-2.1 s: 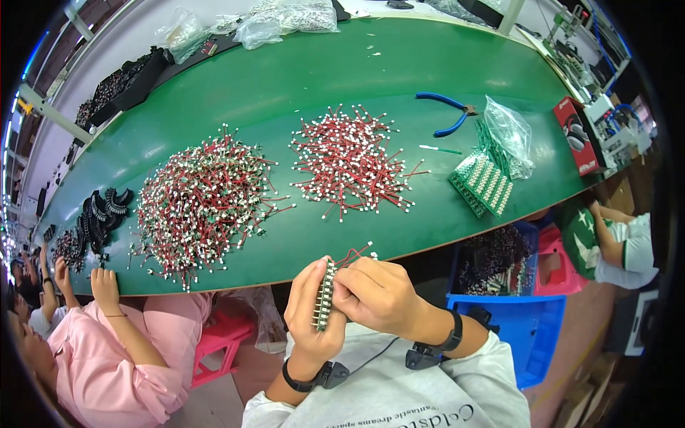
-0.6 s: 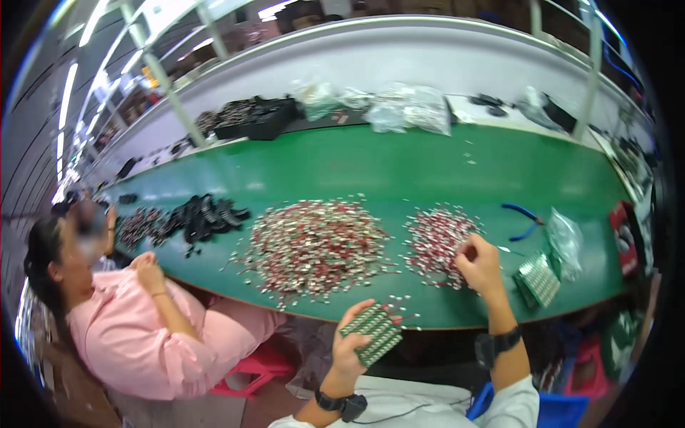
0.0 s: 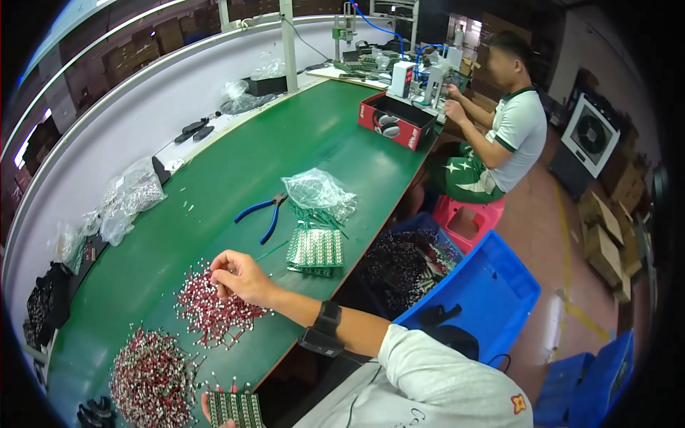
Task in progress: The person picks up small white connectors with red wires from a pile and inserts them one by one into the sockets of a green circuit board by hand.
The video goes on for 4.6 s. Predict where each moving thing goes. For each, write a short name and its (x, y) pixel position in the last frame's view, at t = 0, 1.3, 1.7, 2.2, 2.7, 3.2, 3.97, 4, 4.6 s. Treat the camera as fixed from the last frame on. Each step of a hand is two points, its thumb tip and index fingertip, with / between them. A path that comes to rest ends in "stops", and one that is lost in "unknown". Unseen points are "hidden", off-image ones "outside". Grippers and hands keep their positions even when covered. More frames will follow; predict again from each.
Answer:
green circuit board with white sockets: (234, 411) (248, 393) (251, 393) (254, 394) (227, 414) (233, 411) (243, 401) (244, 400) (250, 401)
red wire with white connectors: hidden hidden hidden hidden hidden (221, 337) (240, 382) stops
left hand: (228, 419)/(218, 399) (258, 388)/(223, 373) (259, 391)/(226, 373) (262, 400)/(231, 374) (235, 415)/(200, 397) (240, 410)/(207, 392) (251, 396)/(218, 383) (251, 395)/(219, 382) (257, 403)/(221, 384)
right hand: (214, 277)/(214, 273) (248, 385)/(244, 381) (252, 382)/(248, 380) (252, 378)/(249, 379) (235, 343)/(230, 341) (228, 337)/(224, 333) (251, 398)/(245, 395) (250, 396)/(244, 393) (252, 390)/(245, 388)

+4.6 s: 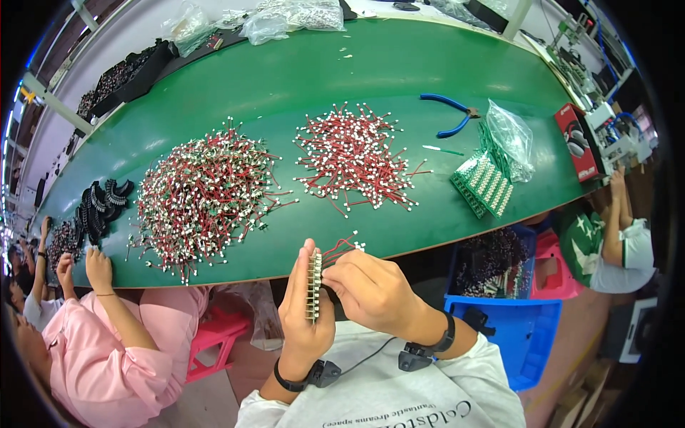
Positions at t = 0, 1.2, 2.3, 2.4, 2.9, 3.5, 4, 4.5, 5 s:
green circuit board with white sockets: (315, 286) (311, 201) (321, 222) (335, 240) (298, 301) (284, 285) (301, 277) (301, 275) (308, 286)
red wire with white connectors: hidden hidden hidden hidden hidden hidden (343, 151) (309, 280) (328, 276)
left hand: (317, 291)/(300, 248) (418, 336)/(400, 306) (362, 365)/(354, 324) (275, 368)/(294, 339) (274, 319)/(301, 258) (268, 307)/(263, 248) (269, 279)/(278, 232) (248, 271)/(281, 227) (283, 291)/(304, 241)
right hand: (332, 278)/(331, 273) (314, 193)/(325, 191) (333, 213)/(337, 211) (347, 231)/(351, 230) (295, 302)/(296, 295) (325, 188)/(325, 182) (345, 158)/(344, 151) (317, 283)/(313, 275) (318, 297)/(316, 290)

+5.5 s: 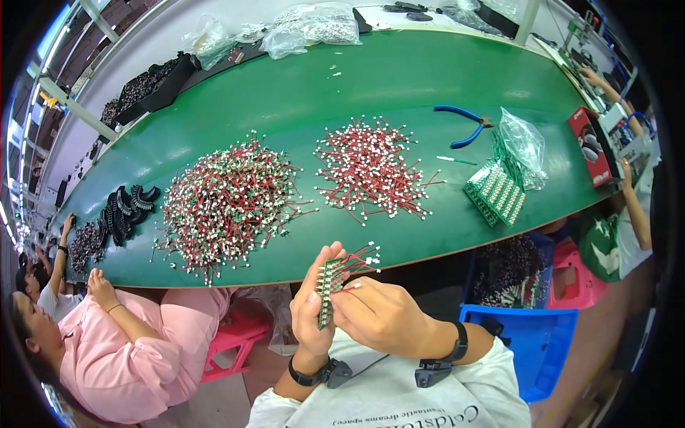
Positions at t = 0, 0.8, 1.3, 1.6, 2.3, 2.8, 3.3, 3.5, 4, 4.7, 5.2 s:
green circuit board with white sockets: (327, 291) (330, 292) (325, 288) (291, 293) (296, 287) (299, 283) (306, 281) (312, 286) (310, 281) (315, 283) (318, 286)
red wire with white connectors: hidden hidden hidden hidden (339, 202) (346, 154) (325, 275) (327, 273) (331, 269) (335, 267) (334, 276)
left hand: (312, 293)/(324, 247) (315, 294)/(324, 247) (337, 315)/(311, 249) (295, 301)/(279, 250) unknown
right hand: (340, 306)/(342, 302) (349, 298)/(341, 292) (335, 286)/(337, 278) (368, 218)/(366, 208) (349, 206)/(347, 201) (347, 155)/(347, 152) (336, 272)/(329, 267) (313, 273)/(307, 266) (330, 274)/(334, 264) (333, 276)/(336, 268) (340, 282)/(339, 277)

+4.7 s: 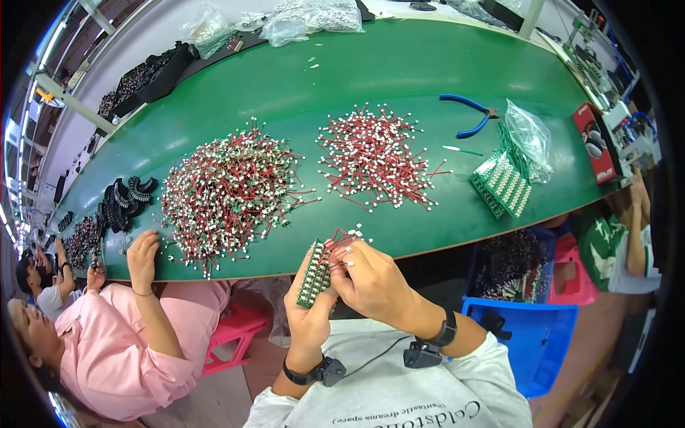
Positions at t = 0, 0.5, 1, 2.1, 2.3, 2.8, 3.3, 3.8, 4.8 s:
green circuit board with white sockets: (317, 276) (320, 280) (317, 279) (321, 278) (320, 277) (322, 277) (323, 275) (332, 275) (305, 281)
red wire with white connectors: (338, 260) (337, 269) (341, 271) (341, 268) (338, 270) (342, 271) (342, 270) (355, 266) hidden
left hand: (330, 289)/(315, 248) (329, 293)/(321, 252) (331, 292)/(321, 251) (331, 294)/(324, 252) (332, 294)/(323, 248) (338, 291)/(327, 247) (338, 288)/(329, 246) (341, 291)/(337, 251) (311, 293)/(299, 251)
right hand: (335, 269)/(339, 261) (342, 276)/(341, 270) (339, 274)/(344, 269) (345, 267)/(343, 260) (344, 271)/(344, 263) (342, 269)/(349, 263) (345, 269)/(350, 262) (353, 268)/(353, 262) (404, 194)/(398, 186)

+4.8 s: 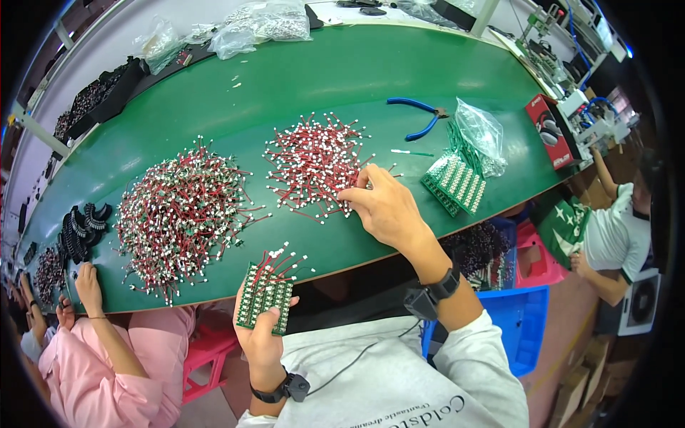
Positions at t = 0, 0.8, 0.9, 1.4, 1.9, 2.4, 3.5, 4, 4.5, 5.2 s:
green circuit board with white sockets: (265, 299) (268, 294) (269, 291) (277, 285) (287, 288) (288, 289) (299, 277) (270, 280) (259, 286) (248, 289)
red wire with white connectors: (342, 199) (336, 136) (336, 135) (305, 287) (312, 267) (315, 270) (323, 264) hidden hidden hidden
left hand: (273, 310)/(256, 268) (278, 306)/(260, 263) (277, 304)/(263, 263) (288, 299)/(271, 257) (296, 303)/(279, 264) (303, 306)/(283, 260) (312, 299)/(291, 253) (282, 302)/(257, 257) (269, 302)/(249, 257) (261, 303)/(244, 253)
right hand: (356, 201)/(349, 194) (346, 135)/(337, 134) (351, 132)/(341, 131) (317, 286)/(309, 279) (310, 275)/(308, 268) (309, 280)/(307, 269) (321, 264)/(318, 261) (340, 194)/(336, 183) (325, 175)/(329, 168) (338, 168)/(335, 164)

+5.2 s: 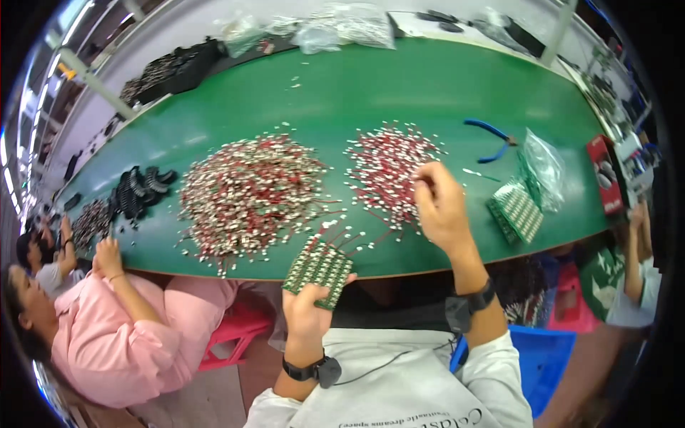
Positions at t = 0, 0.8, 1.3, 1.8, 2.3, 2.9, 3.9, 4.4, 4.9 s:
green circuit board with white sockets: (318, 274) (348, 278) (357, 280) (359, 277) (324, 271) (323, 267) (332, 272) (335, 275) (336, 278)
red wire with white connectors: (418, 180) (387, 259) (385, 268) (384, 270) hidden hidden hidden hidden hidden
left hand: (328, 289)/(322, 240) (355, 300)/(344, 246) (365, 302)/(350, 247) (364, 299)/(353, 247) (334, 291)/(319, 243) (334, 288)/(317, 243) (339, 299)/(332, 249) (347, 300)/(338, 257) (347, 298)/(335, 251)
right hand: (428, 181)/(426, 176) (383, 268)/(385, 262) (382, 274)/(386, 265) (386, 277)/(385, 270) (386, 240)/(395, 237) (422, 183)/(418, 177) (357, 276)/(359, 268) (354, 277)/(359, 270) (353, 279)/(360, 274)

